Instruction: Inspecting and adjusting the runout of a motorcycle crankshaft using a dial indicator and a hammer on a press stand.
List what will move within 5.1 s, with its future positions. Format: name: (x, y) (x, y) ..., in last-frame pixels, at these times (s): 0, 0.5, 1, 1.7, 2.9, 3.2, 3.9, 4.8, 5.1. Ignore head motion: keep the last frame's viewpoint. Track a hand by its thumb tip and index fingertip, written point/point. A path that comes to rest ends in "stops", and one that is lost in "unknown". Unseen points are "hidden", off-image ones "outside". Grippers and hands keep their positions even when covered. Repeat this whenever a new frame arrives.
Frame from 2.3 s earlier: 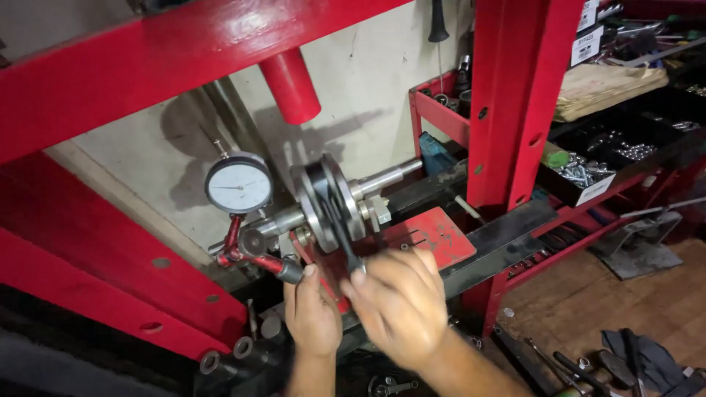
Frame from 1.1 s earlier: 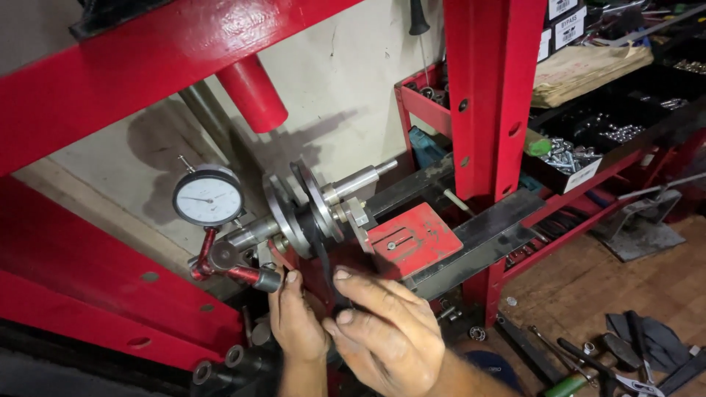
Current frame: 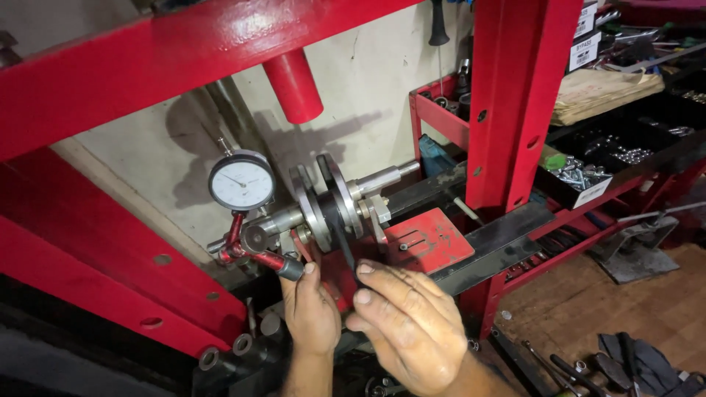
steel crankshaft with connecting rod: (327, 202) (320, 201) (310, 203) (279, 214) (280, 215) (291, 210) (282, 219) (273, 223) (286, 217)
right hand: (340, 315)/(362, 296) (335, 299)/(347, 270) (324, 262)/(322, 239) (316, 211)/(304, 202) (333, 248)/(320, 237) (312, 213)/(307, 207) (325, 254)/(314, 248) (336, 266)/(325, 260) (321, 246)/(311, 240)

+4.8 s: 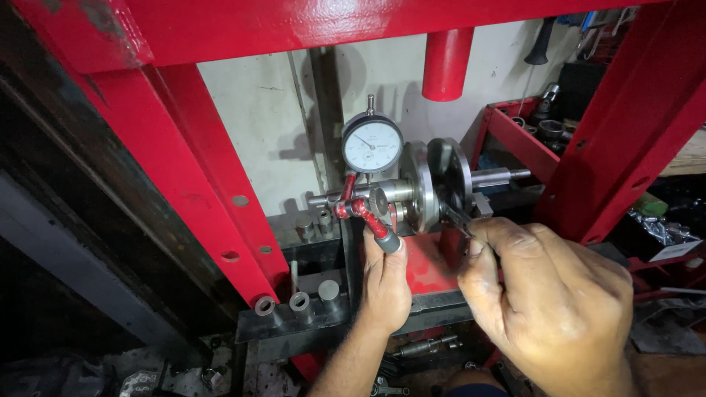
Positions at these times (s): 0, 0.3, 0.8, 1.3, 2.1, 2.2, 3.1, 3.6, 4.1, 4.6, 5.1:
right hand: (490, 238)/(490, 228) (463, 218)/(461, 210) (491, 206)/(489, 198) (491, 241)/(489, 230) (470, 192)/(478, 185) (481, 213)/(488, 209) (447, 239)/(455, 234) (472, 281)/(486, 272) (474, 260)/(482, 256) (456, 207)/(463, 192) (481, 280)/(488, 265)

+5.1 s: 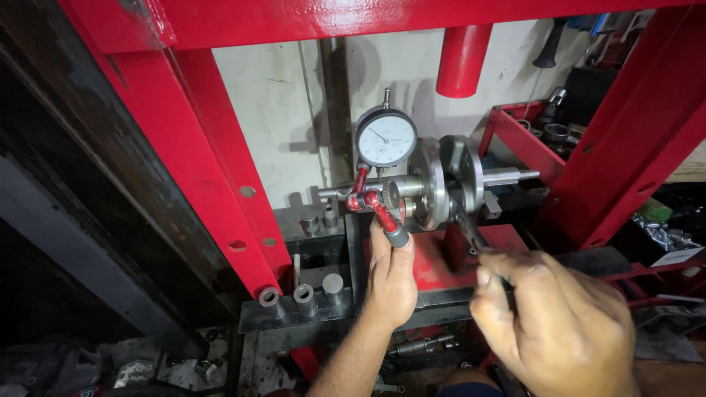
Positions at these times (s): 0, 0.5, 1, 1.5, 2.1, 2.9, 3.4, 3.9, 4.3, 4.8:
steel crankshaft with connecting rod: (447, 182) (449, 181) (446, 182) (445, 182) (446, 182) (446, 183) (446, 183) (456, 171) (446, 168) (441, 170)
left hand: (404, 241)/(399, 206) (405, 241)/(402, 206) (404, 240)/(400, 204) (405, 239)/(400, 204) (403, 239)/(400, 205) (401, 238)/(400, 204) (401, 238)/(398, 204) (419, 275)/(394, 226) (440, 252)/(436, 224) (407, 214)/(429, 214)
right hand: (488, 274)/(497, 259) (460, 224)/(467, 214) (493, 222)/(502, 217) (495, 267)/(503, 260) (472, 249)/(475, 236) (462, 221)/(470, 211) (462, 222)/(470, 212) (462, 217)/(467, 202) (459, 221)/(464, 202) (453, 243)/(460, 218)

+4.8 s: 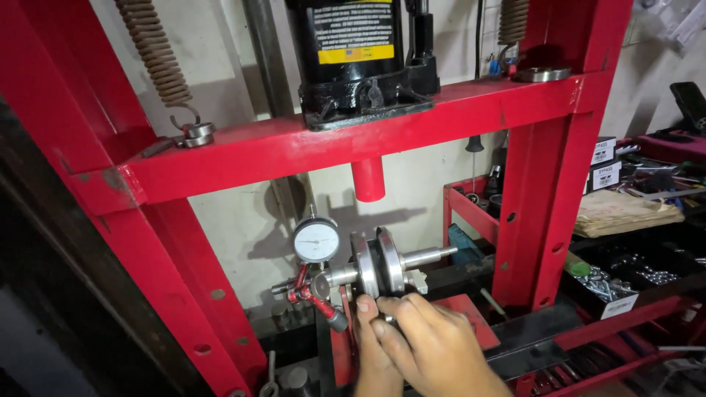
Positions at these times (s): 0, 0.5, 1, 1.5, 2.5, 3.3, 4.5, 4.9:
steel crankshaft with connecting rod: (376, 264) (373, 271) (373, 272) (382, 283) outside outside outside outside
left hand: (362, 305)/(383, 301) (355, 309)/(376, 270) (353, 303)/(372, 272) (358, 309)/(380, 281) outside outside outside outside
right hand: (381, 329)/(383, 306) (415, 292)/(425, 248) (416, 297)/(427, 252) (414, 297)/(438, 260) outside outside outside outside

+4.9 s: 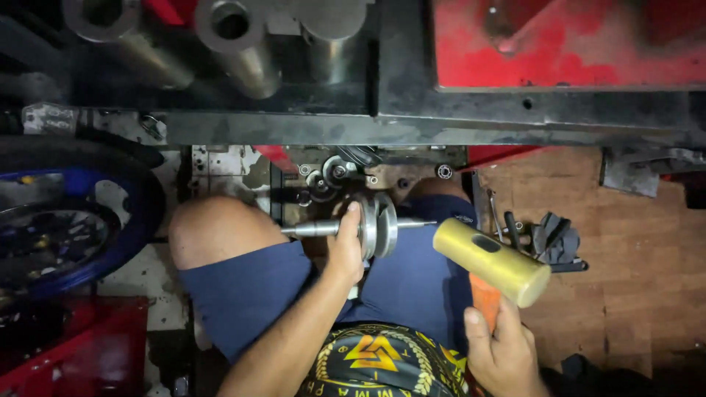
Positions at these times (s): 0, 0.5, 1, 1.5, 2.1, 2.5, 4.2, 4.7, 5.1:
steel crankshaft with connecting rod: (374, 225) (375, 228) (385, 242) (426, 245) (363, 235) (363, 232) (356, 235) (521, 245) hidden
brass hammer with orange handle: (490, 266) (506, 270) (471, 324) (471, 324) (471, 324) (471, 324) (471, 324) hidden hidden
left hand: (351, 211)/(357, 204) (352, 212)/(369, 213) (363, 221)/(377, 219) (408, 226)/(418, 198) (339, 214)/(357, 219) (335, 214)/(355, 221) (334, 215)/(353, 225) (482, 226)/(521, 160) unknown
right hand: (473, 321)/(488, 293) (491, 297)/(497, 306) (484, 300)/(485, 302) (411, 296)/(431, 272) (364, 276)/(370, 264) (365, 273)/(371, 262) (356, 279)/(366, 270) unknown

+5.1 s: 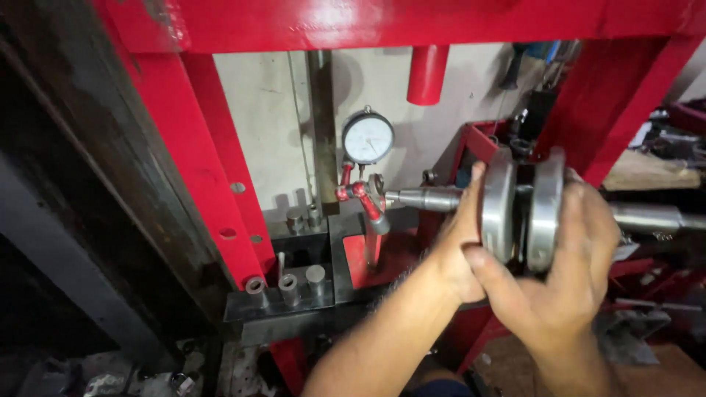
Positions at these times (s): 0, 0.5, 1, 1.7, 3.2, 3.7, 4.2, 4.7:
steel crankshaft with connecting rod: (522, 210) (439, 166) (427, 165) (419, 173) stops
left hand: (470, 171)/(523, 179) (413, 197)/(429, 216) (406, 217)/(434, 194) (402, 216)/(418, 193) (359, 245)/(358, 228) (355, 198)/(355, 179) (355, 184)/(360, 170) (351, 197)/(354, 185)
right hand: (472, 246)/(567, 191) (406, 203)/(473, 131) (399, 190)/(462, 132) (414, 186)/(436, 143) (410, 219)/(435, 208) (405, 210)/(429, 204) (397, 212)/(422, 202) (402, 217)/(429, 202)

